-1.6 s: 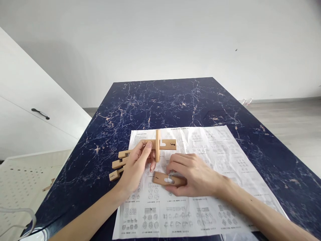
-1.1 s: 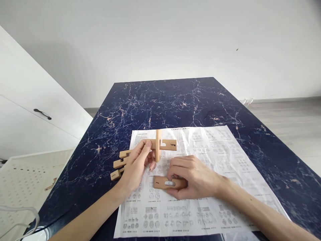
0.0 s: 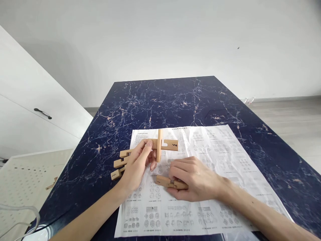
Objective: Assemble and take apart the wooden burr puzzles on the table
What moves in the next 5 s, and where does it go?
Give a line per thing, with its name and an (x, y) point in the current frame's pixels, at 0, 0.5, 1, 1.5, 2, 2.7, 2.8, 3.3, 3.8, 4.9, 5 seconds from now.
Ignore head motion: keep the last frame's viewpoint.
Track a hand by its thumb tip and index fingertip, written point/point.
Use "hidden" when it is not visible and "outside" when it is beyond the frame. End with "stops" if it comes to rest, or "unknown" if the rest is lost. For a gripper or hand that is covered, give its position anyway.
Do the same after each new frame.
flat slotted wooden piece marked 1: (171, 183) (193, 158) (191, 147) (188, 158) (188, 162) (187, 164) (187, 165) (188, 164) (187, 165) (182, 164) (180, 161)
flat notched wooden piece with a black numeral: (163, 144) (165, 146) (179, 165) (183, 172) (184, 175) (183, 176) (183, 176) (183, 176) (183, 177) (182, 175) (181, 169)
flat wooden piece with rounded edges: (159, 145) (160, 147) (174, 164) (176, 173) (176, 175) (175, 175) (175, 175) (176, 174) (175, 175) (173, 174) (173, 171)
left hand: (154, 141)/(154, 155) (155, 142)/(157, 154) (170, 156)/(169, 168) (173, 161)/(172, 172) (175, 162)/(172, 174) (175, 163)/(172, 174) (175, 163)/(172, 174) (175, 162)/(173, 175) (174, 161)/(171, 175) (172, 158)/(170, 172) (169, 155)/(170, 168)
right hand: (170, 184)/(178, 187) (194, 148)/(194, 151) (194, 138)/(193, 145) (187, 147)/(189, 154) (185, 153)/(185, 156) (184, 156)/(185, 158) (184, 157)/(184, 157) (185, 155)/(185, 155) (185, 155)/(183, 156) (185, 152)/(174, 157) (184, 156)/(171, 151)

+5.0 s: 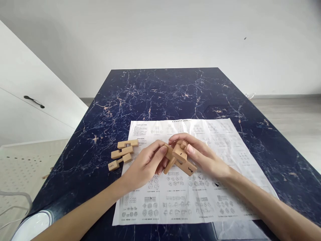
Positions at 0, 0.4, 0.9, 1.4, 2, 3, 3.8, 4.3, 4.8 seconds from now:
flat slotted wooden piece marked 1: (180, 153) (180, 154) (180, 157) (178, 156) (176, 156) (175, 155) (175, 155) (174, 156) (176, 154)
flat notched wooden piece with a black numeral: (181, 161) (174, 150) (180, 153) (179, 153) (178, 153) (179, 151) (179, 152) (174, 149) (177, 149)
flat wooden piece with rounded edges: (172, 163) (182, 144) (181, 148) (180, 148) (181, 142) (181, 141) (181, 141) (179, 143) (180, 144)
left hand: (168, 147)/(169, 160) (169, 151)/(170, 156) (171, 154)/(171, 158) (168, 152)/(175, 154) (180, 168)/(173, 140) (174, 168)/(173, 137) (178, 166)/(173, 135) (172, 151)/(173, 145) (171, 148)/(167, 151)
right hand: (184, 148)/(170, 143) (178, 164)/(170, 132) (170, 175)/(169, 134) (166, 176)/(170, 133) (178, 146)/(169, 135) (179, 142)/(167, 138) (178, 141)/(167, 137) (175, 148)/(168, 136) (165, 169)/(168, 135)

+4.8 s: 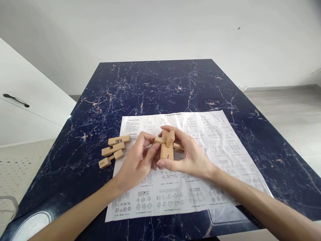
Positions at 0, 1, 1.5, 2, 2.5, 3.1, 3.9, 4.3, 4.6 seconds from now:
flat slotted wooden piece marked 1: (167, 149) (168, 147) (169, 146) (170, 144) (170, 144) (189, 117) (214, 108) (219, 110) (219, 111)
flat notched wooden piece with a black numeral: (168, 143) (167, 141) (167, 140) (168, 139) (169, 138) (191, 113) (217, 105) (220, 107) (220, 110)
flat wooden piece with rounded edges: (171, 139) (171, 135) (172, 135) (172, 133) (172, 133) (193, 107) (217, 100) (217, 104) (216, 107)
left hand: (161, 143)/(158, 146) (158, 139)/(154, 145) (159, 139)/(155, 145) (158, 139)/(154, 145) (158, 140)/(153, 145) (157, 140)/(156, 134) (157, 141)/(157, 138) (158, 141)/(158, 139) (158, 142)/(159, 143)
right hand: (156, 165)/(159, 130) (158, 160)/(166, 143) (159, 160)/(163, 131) (160, 160)/(163, 131) (162, 160)/(164, 124) (180, 124)/(190, 100) (204, 111)/(217, 95) (209, 115)/(222, 93) (205, 105)/(208, 89)

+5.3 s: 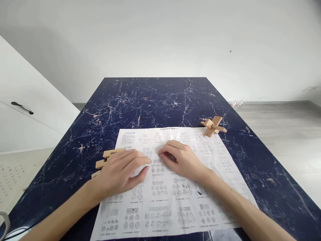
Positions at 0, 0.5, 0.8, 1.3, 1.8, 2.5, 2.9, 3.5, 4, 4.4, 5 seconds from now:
square wooden bar with a dark notch: (113, 153) (115, 153) (115, 155) (144, 160) (161, 153) (160, 153) (168, 157) (176, 141) (161, 161) (153, 159) (132, 140)
plain notched square wooden bar: (102, 163) (109, 163) (109, 165) (138, 173) (159, 162) (160, 160) (161, 164) (158, 166) (158, 171) stops
notched square wooden bar marked 3: (96, 175) (106, 173) (106, 173) (135, 185) (157, 171) (158, 172) (158, 176) (154, 182) (154, 182) (154, 182) (157, 180)
left hand: (146, 164)/(151, 163) (113, 174)/(109, 147) (112, 173)/(107, 151) (141, 177)/(136, 153) (163, 170)/(159, 147) (161, 178)/(161, 162) (160, 177)/(163, 160) (156, 169)/(155, 159) (159, 171)/(156, 157) (155, 163)/(153, 162) (137, 141)/(142, 145)
right hand: (163, 153)/(160, 157) (166, 154)/(162, 158) (166, 155)/(163, 158) (164, 151)/(164, 155) (168, 145)/(168, 149) (166, 148)/(166, 154) (165, 155)/(169, 157) (179, 135)/(178, 142) (164, 153)/(168, 158) (159, 160)/(159, 156) (159, 184)/(165, 180)

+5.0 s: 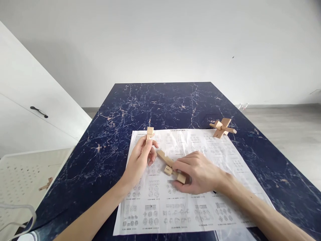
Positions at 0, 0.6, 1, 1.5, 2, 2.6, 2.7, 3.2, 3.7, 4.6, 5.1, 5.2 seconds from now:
square wooden bar with a dark notch: (149, 137) (159, 142) (169, 147) (170, 152) (169, 152) (170, 153) (169, 154) (170, 154) (170, 158) (169, 162) (170, 167) (171, 168)
notched square wooden bar marked 3: (175, 174) (172, 152) (171, 153) (173, 154) (172, 153) (171, 154) (171, 154) (171, 154) (174, 157) (170, 159) (173, 160) (173, 161)
left hand: (153, 139)/(156, 143) (162, 145)/(163, 142) (171, 157)/(172, 143) (175, 162)/(173, 140) (174, 161)/(173, 141) (175, 163)/(174, 142) (175, 163)/(174, 142) (175, 163)/(176, 144) (175, 166)/(180, 151) (172, 154)/(176, 162) (174, 159)/(179, 154) (176, 161)/(179, 155)
right hand: (174, 181)/(179, 177) (175, 159)/(173, 156) (173, 160)/(174, 157) (174, 159)/(180, 161) (175, 157)/(178, 159) (175, 159)/(180, 160) (175, 158)/(181, 161) (176, 158)/(183, 162) (180, 159)/(186, 166) (175, 159)/(183, 169) (175, 164)/(178, 173) (174, 166)/(178, 173)

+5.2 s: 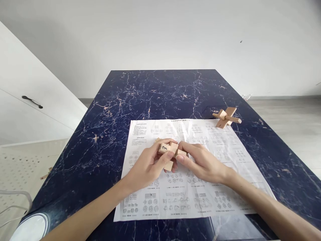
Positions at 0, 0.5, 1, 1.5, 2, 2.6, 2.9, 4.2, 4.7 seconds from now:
square wooden bar with a dark notch: (170, 159) (169, 162) (167, 164) (173, 160) (172, 160) (171, 162) (160, 144) (144, 134) (144, 134)
notched square wooden bar marked 3: (173, 151) (171, 151) (169, 155) (172, 151) (174, 153) (188, 149) (186, 134) (182, 135) (181, 138)
left hand: (176, 151)/(179, 145) (172, 149)/(175, 150) (173, 149)/(174, 152) (183, 179)/(177, 147) (184, 179)/(176, 151) (187, 182)/(175, 160) (175, 157)/(162, 136) (172, 150)/(169, 139) (159, 135)/(168, 146)
right hand: (174, 156)/(178, 163) (173, 153)/(181, 166) (173, 151)/(185, 170) (179, 148)/(185, 166) (180, 164)/(180, 161) (189, 160)/(188, 154) (189, 137)/(192, 147) (184, 137)/(189, 146) (183, 143)/(188, 151)

